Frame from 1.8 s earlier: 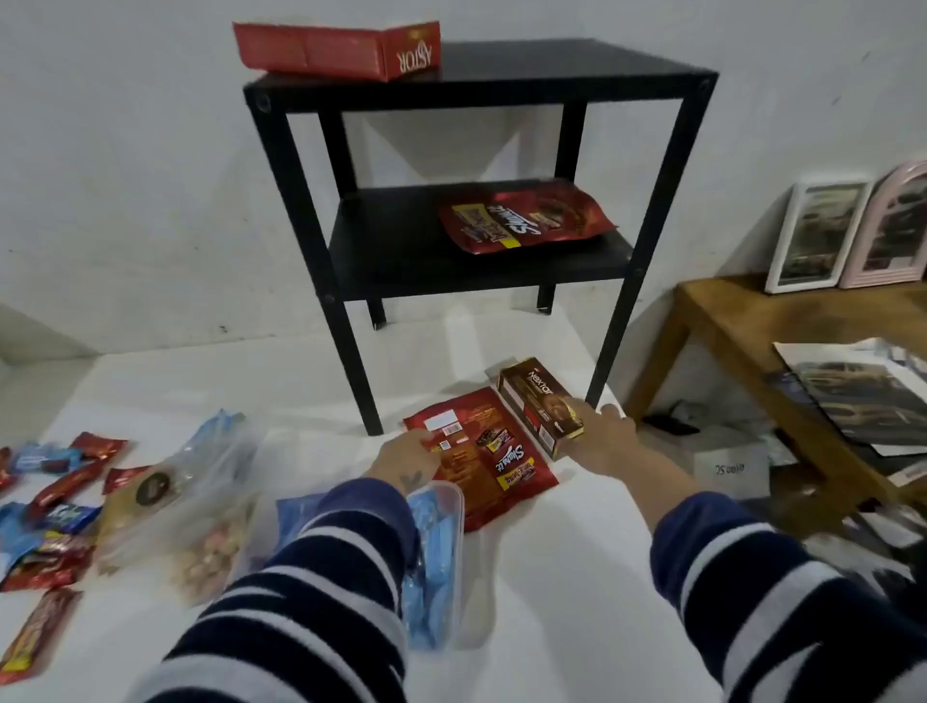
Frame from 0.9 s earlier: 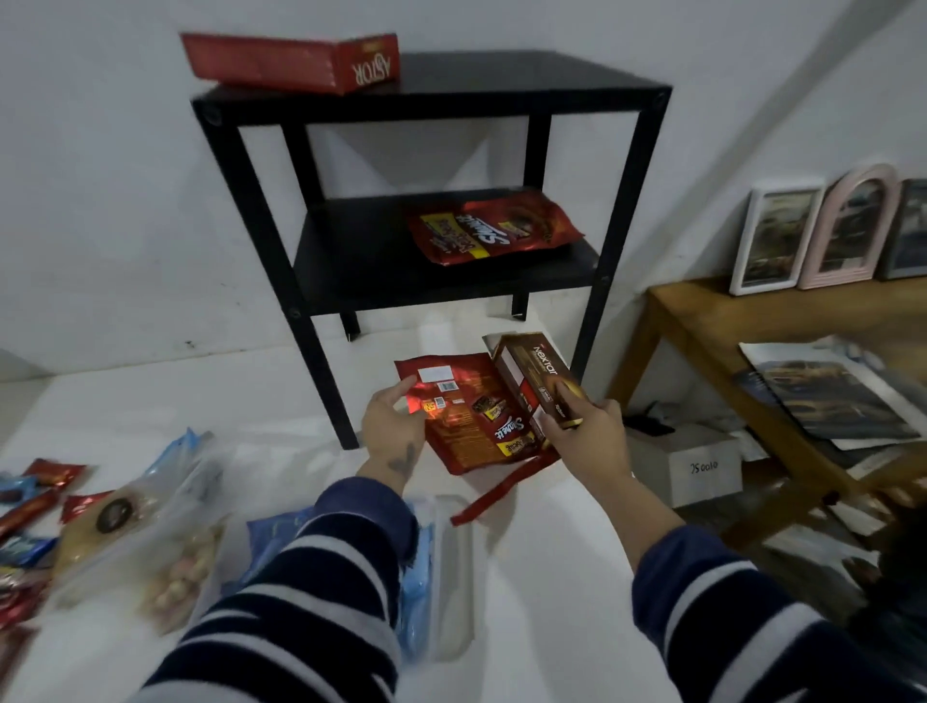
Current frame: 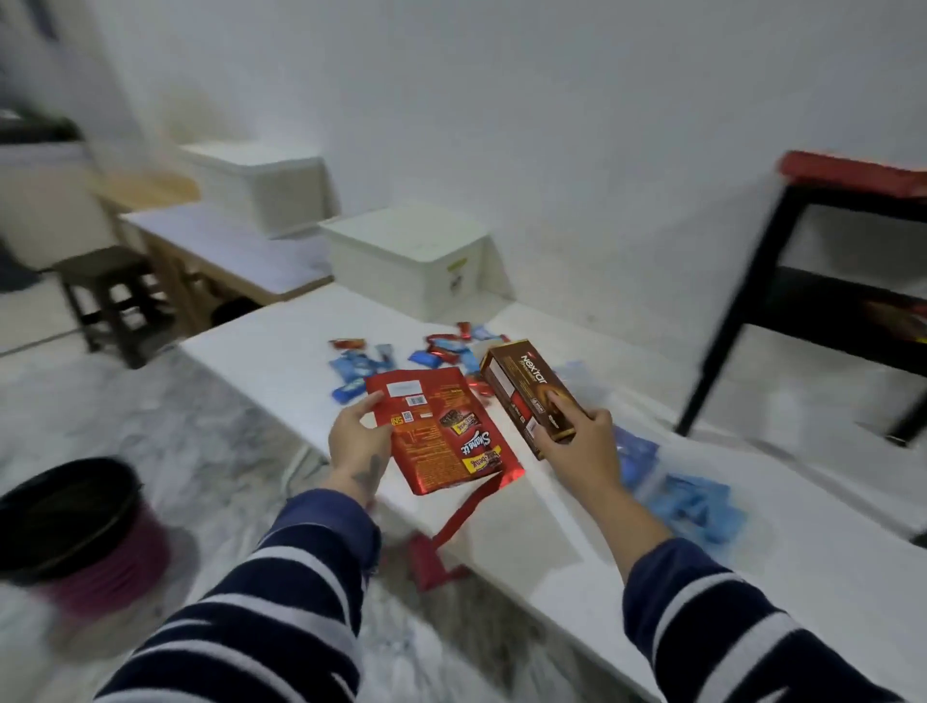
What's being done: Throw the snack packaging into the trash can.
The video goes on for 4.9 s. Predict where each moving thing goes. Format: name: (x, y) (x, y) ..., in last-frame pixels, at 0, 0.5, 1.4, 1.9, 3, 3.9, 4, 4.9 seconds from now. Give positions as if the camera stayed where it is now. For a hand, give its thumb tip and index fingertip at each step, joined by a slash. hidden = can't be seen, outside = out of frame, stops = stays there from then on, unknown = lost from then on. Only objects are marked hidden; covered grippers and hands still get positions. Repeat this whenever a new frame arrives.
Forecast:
torn red snack pouch: (439, 429) (67, 510) outside (32, 496) hidden hidden hidden hidden
brown Nextar box: (529, 393) (136, 427) (30, 388) (47, 453) outside hidden hidden hidden
left hand: (391, 425)/(378, 393) (17, 516)/outside outside outside (35, 341)/(44, 342) (285, 344)/(314, 342) (319, 365)/(349, 362) (826, 225)/(862, 216)
right hand: (534, 422)/(551, 391) (176, 455)/(196, 422) (63, 411)/(71, 398) (65, 473)/(75, 460) (81, 329)/(94, 328) (311, 381)/(341, 382) (345, 409)/(376, 407) (810, 463)/(838, 436)

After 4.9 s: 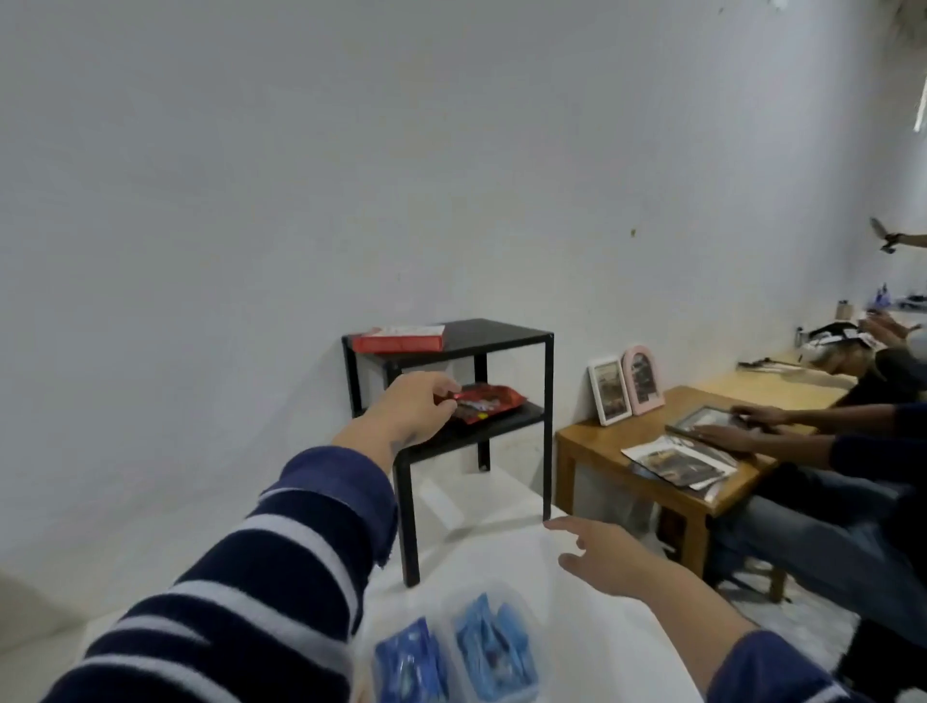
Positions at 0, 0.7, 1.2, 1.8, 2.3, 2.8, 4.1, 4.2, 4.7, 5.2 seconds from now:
red Astor box: (398, 339) (398, 339) (407, 344) (370, 428) outside hidden hidden hidden hidden hidden
red Beng-Beng Share It pouch: (484, 401) (477, 400) (464, 419) (482, 493) outside hidden hidden hidden hidden hidden
left hand: (454, 399)/(460, 384) (456, 360)/(450, 342) (426, 374)/(436, 354) (379, 408)/(370, 378) outside unknown
right hand: (555, 552)/(541, 519) (491, 399)/(492, 382) (494, 401)/(489, 392) (510, 434)/(496, 409) (282, 620)/(229, 600) unknown

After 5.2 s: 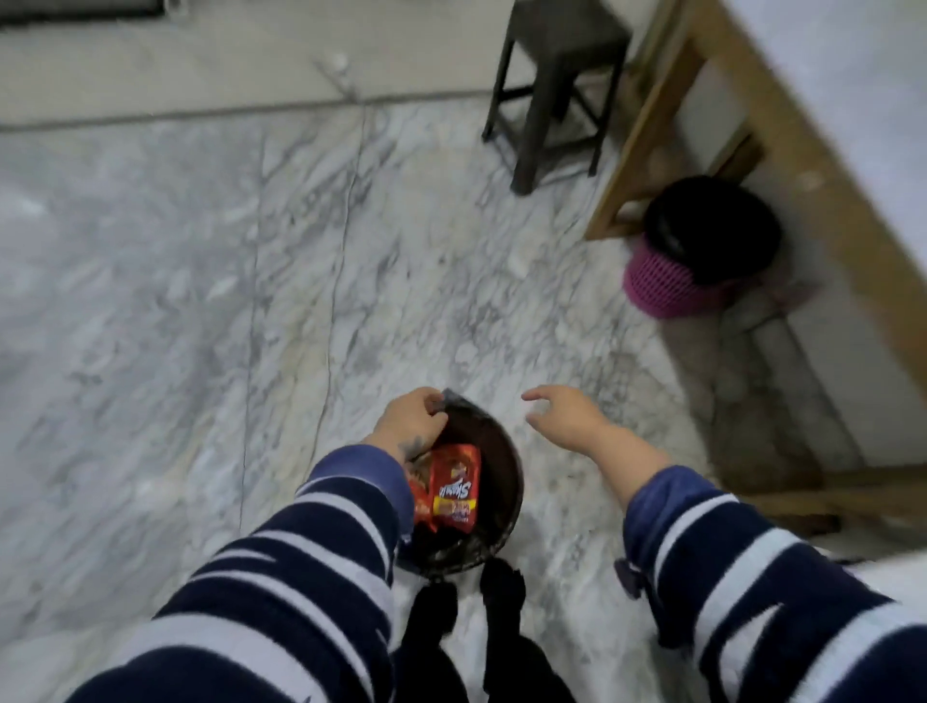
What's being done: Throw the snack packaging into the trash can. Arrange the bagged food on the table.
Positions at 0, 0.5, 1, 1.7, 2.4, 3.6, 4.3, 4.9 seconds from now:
left hand: (444, 416)/(443, 402) (773, 461)/(775, 434) outside unknown
right hand: (527, 415)/(522, 398) (926, 585)/(908, 533) outside unknown

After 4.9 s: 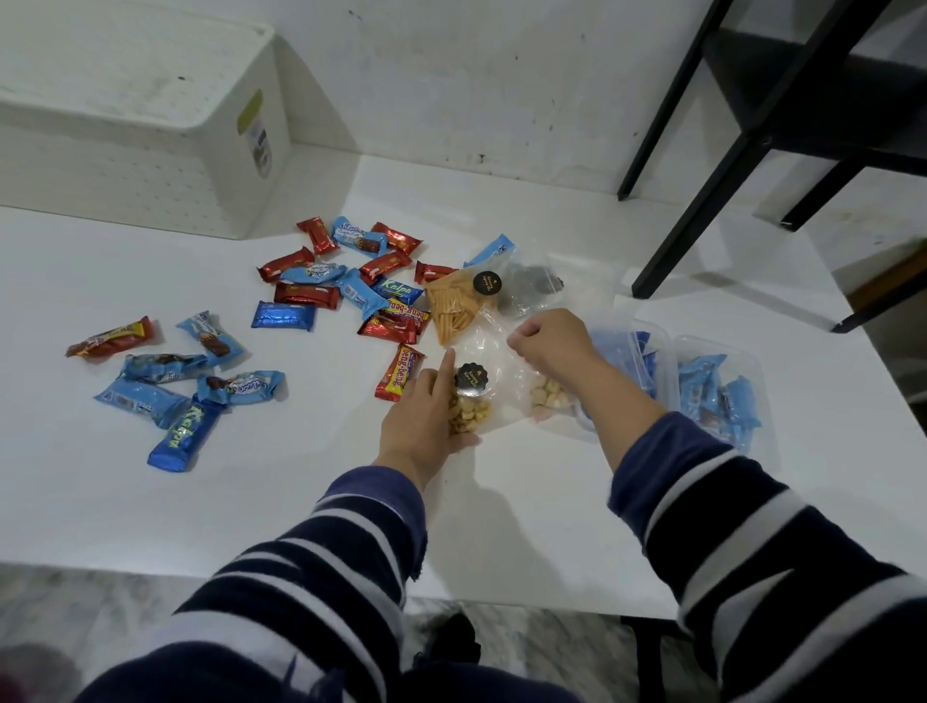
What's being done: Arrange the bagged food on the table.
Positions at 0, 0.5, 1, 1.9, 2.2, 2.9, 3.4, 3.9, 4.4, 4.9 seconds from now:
clear bag of nuts: (475, 380) (476, 379) (473, 381) (477, 382) (476, 379) (491, 375) (481, 396) (481, 397) (480, 383) (455, 270)
left hand: (482, 432)/(446, 341) (484, 435)/(445, 343) (485, 440)/(445, 344) (485, 438)/(444, 345) (488, 437)/(444, 346) (494, 346)/(465, 334) (497, 334)/(501, 352) (496, 332)/(501, 349) (479, 318)/(486, 333) (361, 306)/(360, 288)
right hand: (521, 338)/(525, 354) (512, 329)/(514, 340) (494, 328)/(495, 336) (483, 319)/(488, 323) (527, 351)/(529, 355) (554, 356)/(528, 348) (514, 344)/(512, 353) (521, 339)/(518, 347) (476, 415)/(479, 352) (473, 311)/(462, 235)

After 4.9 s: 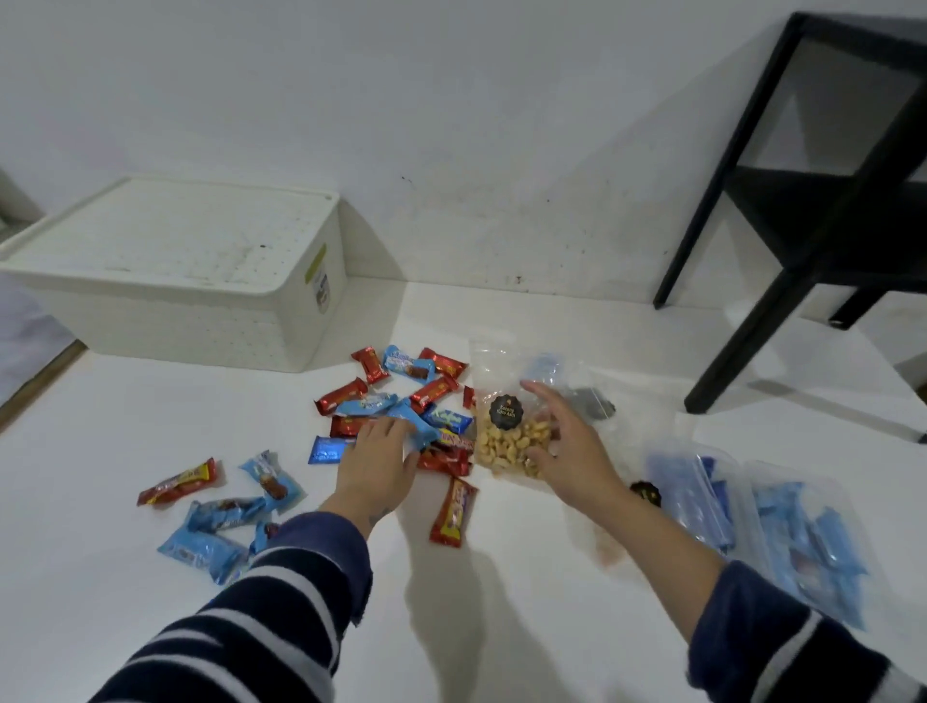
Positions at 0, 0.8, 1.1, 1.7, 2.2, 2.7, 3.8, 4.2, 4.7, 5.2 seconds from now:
clear bag of nuts: (511, 416) (425, 272) stops
clear bag of orange snack sticks: (522, 427) (522, 427) (522, 427) (522, 427) (542, 429) (529, 445) stops
left hand: (415, 445)/(413, 424) (404, 357)/(403, 340) (405, 355)/(402, 338) (428, 345)/(421, 325) (539, 464)/(530, 392) (530, 496)/(504, 417) (542, 498)/(500, 417) stops
right hand: (530, 453)/(518, 383) (441, 293)/(429, 249) (438, 288)/(427, 246) (503, 345)/(495, 332) (607, 419)/(616, 425) (599, 412)/(595, 417) (564, 388)/(562, 395) (556, 378)/(553, 391) (543, 373)/(535, 376) (546, 387)/(548, 386)

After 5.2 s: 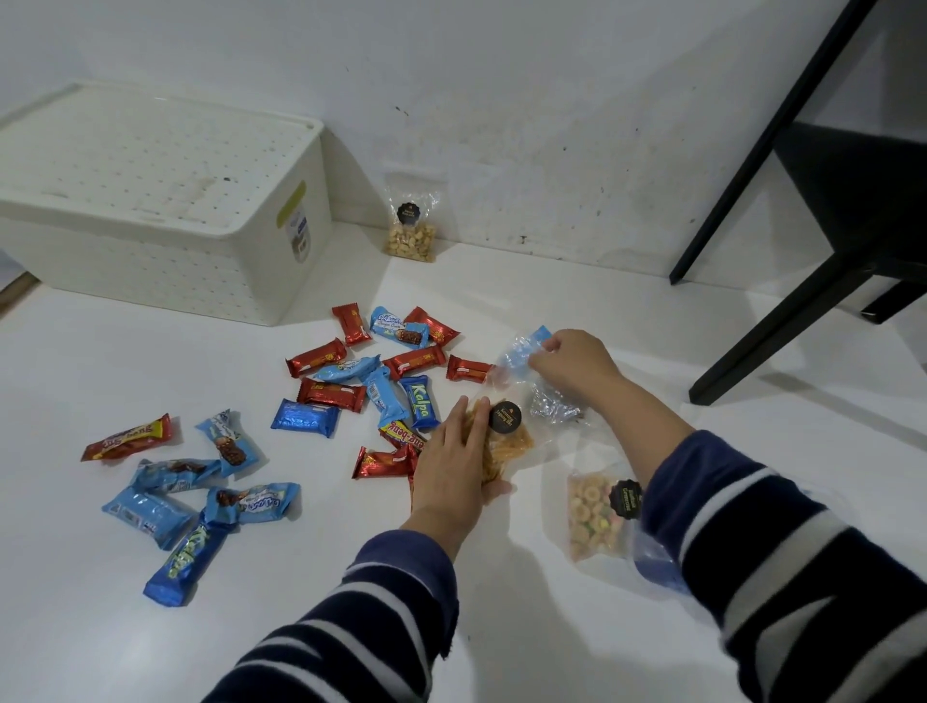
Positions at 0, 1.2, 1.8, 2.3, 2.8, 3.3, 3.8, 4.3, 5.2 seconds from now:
clear bag of orange snack sticks: (505, 423) (501, 437) (480, 423) (494, 281) (466, 232) stops
clear bag of dark snacks: (556, 403) (556, 403) (556, 403) (556, 403) (556, 403) (556, 403) (581, 402) (572, 401) (554, 415)
left hand: (515, 479)/(482, 392) (513, 363)/(525, 377) (480, 363)/(484, 372) (423, 336)/(415, 300) (423, 339)/(413, 305) (433, 338)/(419, 301) (566, 421)/(576, 359) (575, 426)/(579, 360) (535, 459)/(535, 380)
right hand: (535, 360)/(538, 360) (554, 363)/(542, 368) (490, 437)/(494, 392) (504, 294)/(515, 247) (480, 247)/(486, 208) (498, 282)/(493, 262) (637, 369)/(631, 346) (670, 379)/(664, 355) (652, 398)/(638, 390)

